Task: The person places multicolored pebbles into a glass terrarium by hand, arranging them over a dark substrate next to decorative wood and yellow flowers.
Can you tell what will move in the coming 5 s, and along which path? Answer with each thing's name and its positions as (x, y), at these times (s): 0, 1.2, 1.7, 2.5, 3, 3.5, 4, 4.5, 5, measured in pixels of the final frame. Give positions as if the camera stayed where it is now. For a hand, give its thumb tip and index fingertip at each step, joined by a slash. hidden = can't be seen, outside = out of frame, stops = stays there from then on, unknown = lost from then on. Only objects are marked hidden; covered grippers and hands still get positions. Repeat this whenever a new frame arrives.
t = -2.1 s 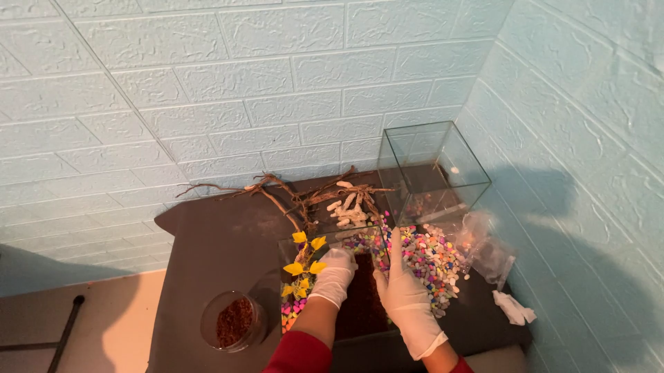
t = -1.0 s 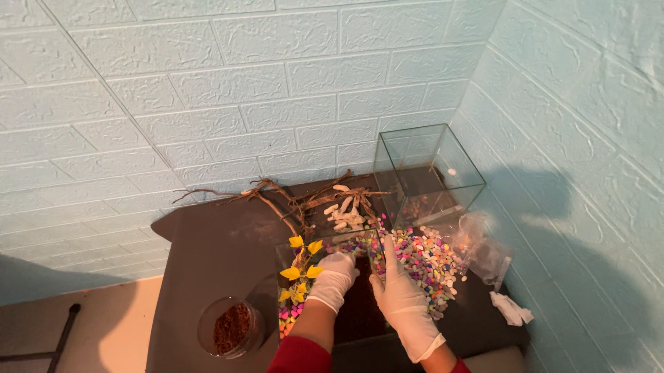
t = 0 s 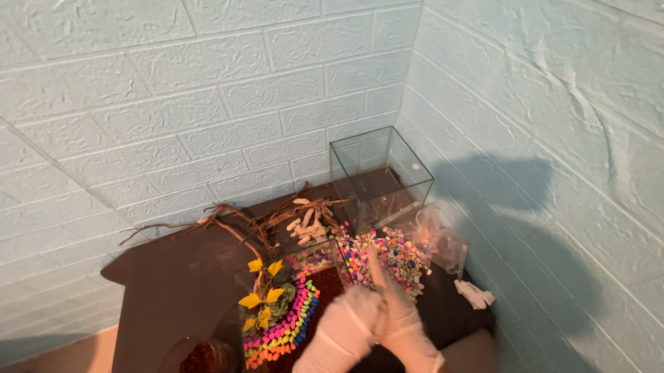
small orange pebble: hidden (406, 282) (406, 283) (352, 267) hidden hidden hidden hidden hidden
left hand: (374, 304)/(372, 311) (339, 273)/(335, 275) (339, 270)/(334, 275) (349, 270)/(353, 267) (329, 285)/(325, 288) (320, 283)/(320, 284) (323, 285)/(321, 285) (329, 286)/(319, 279) (339, 281)/(326, 284)
right hand: (384, 270)/(363, 253) (405, 289)/(408, 278) (403, 285)/(410, 287) (356, 274)/(357, 269) (344, 275)/(348, 258) (346, 276)/(347, 257) (346, 277)/(347, 258) (358, 273)/(361, 255) (414, 290)/(420, 290)

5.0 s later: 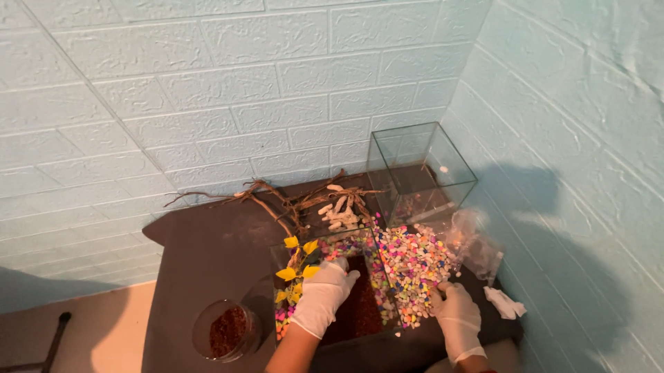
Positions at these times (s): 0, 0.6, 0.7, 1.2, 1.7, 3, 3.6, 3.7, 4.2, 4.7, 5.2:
small orange pebble: (434, 287) (414, 266) (391, 262) (365, 267) hidden hidden hidden hidden hidden hidden hidden
left hand: (358, 271)/(343, 272) (360, 260)/(357, 265) (367, 260)/(367, 262) (364, 263)/(363, 266) (353, 264)/(346, 268) (339, 268)/(340, 256) (334, 266)/(339, 269) (335, 267)/(338, 263) (335, 268)/(339, 270) (336, 264)/(342, 267) (338, 265)/(342, 265)
right hand: (431, 291)/(436, 293) (412, 272)/(414, 270) (392, 270)/(394, 264) (374, 272)/(370, 261) (374, 269)/(372, 254) (372, 270)/(367, 261) (372, 270)/(366, 261) (372, 271)/(367, 261) (372, 269)/(367, 260) stops

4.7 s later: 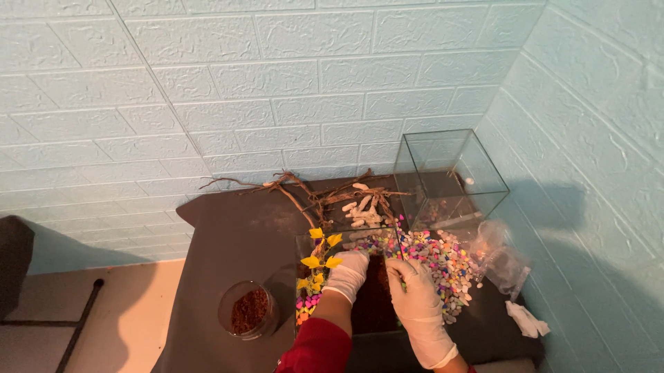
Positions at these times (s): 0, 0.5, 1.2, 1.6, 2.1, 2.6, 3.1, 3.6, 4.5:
small orange pebble: hidden hidden (454, 288) (455, 290) (448, 284) (406, 271) hidden hidden hidden
left hand: (352, 264)/(358, 267) (355, 266)/(358, 265) (364, 269)/(365, 262) (380, 253)/(385, 246) (396, 247)/(391, 253) (404, 268)/(399, 269) (366, 270)/(366, 266) (363, 264)/(355, 265) (351, 263)/(355, 264)
right hand: (392, 272)/(388, 264) (395, 273)/(390, 265) (452, 290)/(455, 284) (451, 294)/(452, 288) (446, 287)/(450, 288) (401, 277)/(406, 273) (397, 279)/(398, 272) stops

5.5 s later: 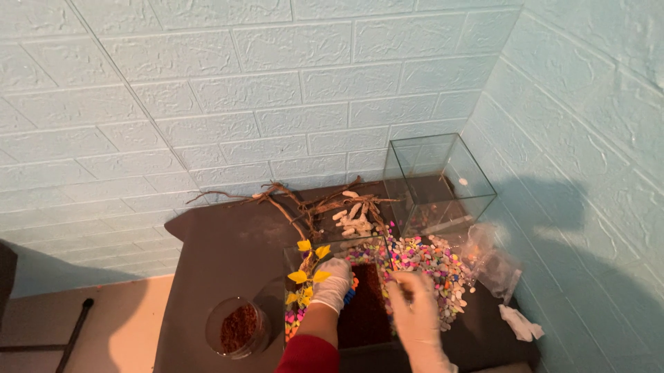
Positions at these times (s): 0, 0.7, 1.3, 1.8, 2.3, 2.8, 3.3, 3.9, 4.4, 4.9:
small orange pebble: hidden (450, 287) (405, 271) hidden hidden hidden hidden hidden hidden hidden
small colored pebble: hidden hidden hidden hidden hidden hidden hidden (435, 247) (339, 277) hidden
left hand: (346, 274)/(344, 276) (369, 266)/(362, 269) (404, 275)/(397, 271) (362, 277)/(363, 277) (361, 277)/(359, 283) (355, 279)/(357, 282) (386, 310)/(370, 307) (265, 339)/(262, 323) (284, 347)/(271, 322) (287, 334)/(284, 313)
right hand: (394, 283)/(392, 276) (446, 293)/(447, 285) (399, 279)/(403, 267) (383, 284)/(387, 264) (384, 280)/(385, 265) (386, 283)/(386, 268) (445, 262)/(441, 252) (437, 253)/(435, 255) (355, 290)/(348, 296) (362, 270)/(370, 268)

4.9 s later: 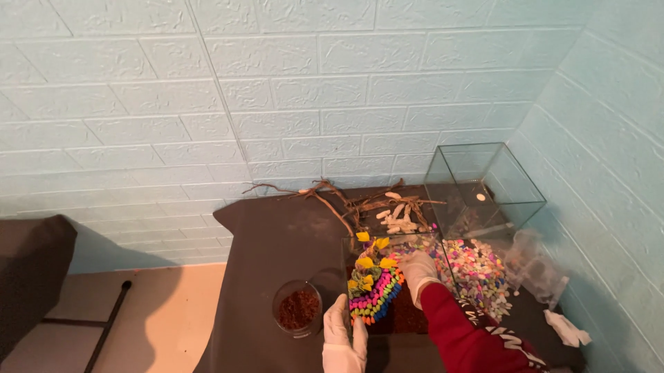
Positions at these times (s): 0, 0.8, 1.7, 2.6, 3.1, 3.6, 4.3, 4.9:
small colored pebble: hidden hidden hidden hidden hidden (479, 315) (478, 289) hidden
left hand: (347, 315)/(341, 297) outside outside/(506, 334) (357, 321)/(347, 306) (363, 316)/(344, 308) (340, 349)/(347, 333) (339, 344)/(349, 317) (334, 340)/(346, 315)
right hand: (399, 269)/(405, 267) (416, 220)/(422, 233) (450, 223)/(448, 218) (467, 331)/(467, 328) (499, 318)/(494, 311) (477, 321)/(479, 322) (482, 300)/(476, 295) (355, 342)/(360, 343)

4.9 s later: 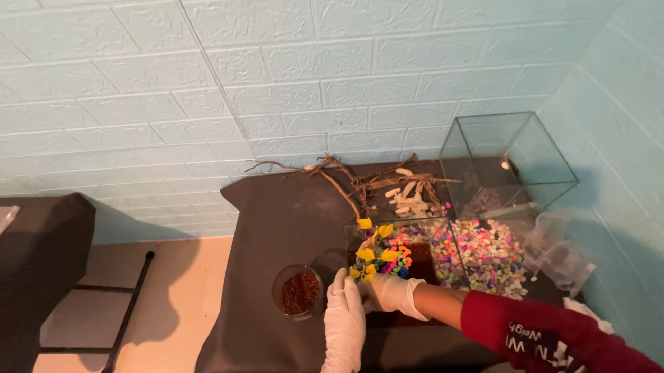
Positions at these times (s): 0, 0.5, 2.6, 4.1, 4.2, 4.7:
left hand: (344, 306)/(356, 282) (362, 293)/(353, 277) (347, 286)/(352, 268) (367, 280)/(361, 262) (367, 272)/(358, 257) (370, 272)/(360, 257)
right hand: (365, 308)/(370, 309) (369, 305)/(373, 300) (479, 289)/(475, 283) (382, 299)/(385, 301) (381, 300)/(386, 301) (377, 296)/(384, 297)

